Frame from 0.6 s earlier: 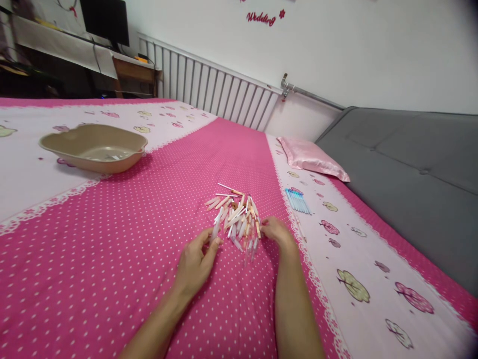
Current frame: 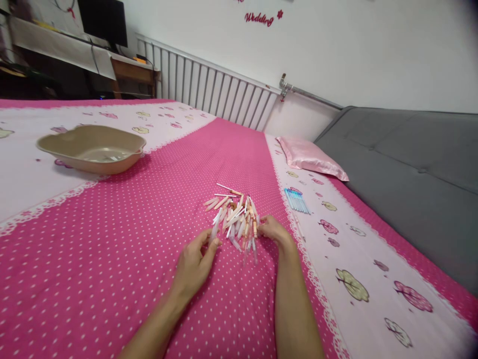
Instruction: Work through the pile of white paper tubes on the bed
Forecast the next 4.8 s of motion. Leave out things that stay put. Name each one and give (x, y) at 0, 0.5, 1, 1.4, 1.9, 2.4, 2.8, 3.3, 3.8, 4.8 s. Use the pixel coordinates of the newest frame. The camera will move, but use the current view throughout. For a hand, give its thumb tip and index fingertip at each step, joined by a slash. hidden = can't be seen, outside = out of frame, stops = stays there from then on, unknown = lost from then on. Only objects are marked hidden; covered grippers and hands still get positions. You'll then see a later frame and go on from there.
translucent pen barrel with white refill: (216, 228) (218, 232) (220, 235) (220, 236) (219, 235) (219, 234) (218, 235) (218, 233) (219, 239) (221, 241)
translucent pale pink pen cap tube: (258, 226) (253, 200) (245, 194) (243, 194) (231, 202) (229, 203) (228, 203) (228, 204) (228, 205) (225, 208)
left hand: (219, 239)/(220, 237) (220, 241)/(221, 237) (222, 243)/(225, 240) (222, 244)/(225, 241) (221, 244)/(224, 240) (221, 244)/(224, 240) (221, 243)/(225, 237) (221, 241)/(223, 234) (221, 240)/(230, 243) (227, 245)/(230, 246)
right hand: (255, 230)/(254, 227) (249, 205)/(250, 199) (240, 201)/(241, 193) (237, 202)/(239, 194) (228, 211)/(227, 200) (225, 213)/(223, 202) (223, 215)/(221, 206) (223, 218)/(219, 209) (222, 223)/(219, 213) (216, 231)/(225, 221)

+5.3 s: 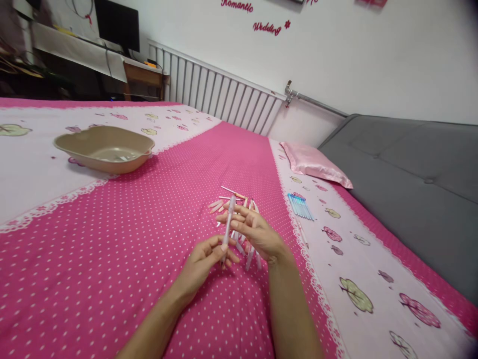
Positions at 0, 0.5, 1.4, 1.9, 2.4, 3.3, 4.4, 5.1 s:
right hand: (230, 224)/(223, 208) (227, 228)/(225, 211) (228, 228)/(226, 211) (230, 227)/(224, 208) (224, 229)/(224, 212) (222, 226)/(222, 212) (226, 231)/(221, 211) (226, 230)/(219, 221)

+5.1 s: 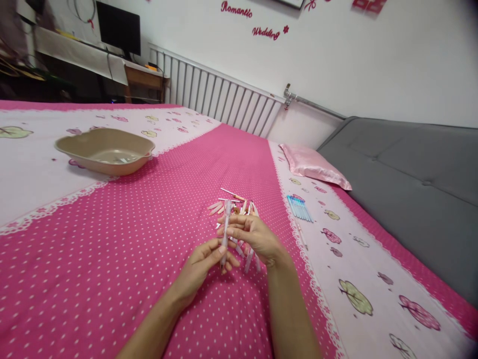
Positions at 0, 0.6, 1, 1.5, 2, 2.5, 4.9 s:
translucent pen barrel with white refill: (225, 243) (222, 239) (219, 238) (220, 241) (206, 227) (208, 225) hidden
translucent pale pink pen cap tube: (228, 211) (225, 213) (223, 212) (222, 210) (196, 200) (195, 198) hidden
left hand: (228, 246)/(235, 249) (230, 244)/(233, 240) (227, 245)/(229, 239) (222, 238)/(226, 238) (210, 230)/(212, 227) (207, 230)/(207, 223) (216, 245)/(205, 229)
right hand: (226, 232)/(219, 223) (220, 231)/(218, 226) (216, 232)/(213, 226) (217, 230)/(214, 220) (205, 244)/(213, 230) (209, 237)/(212, 234) (310, 234)/(315, 232)

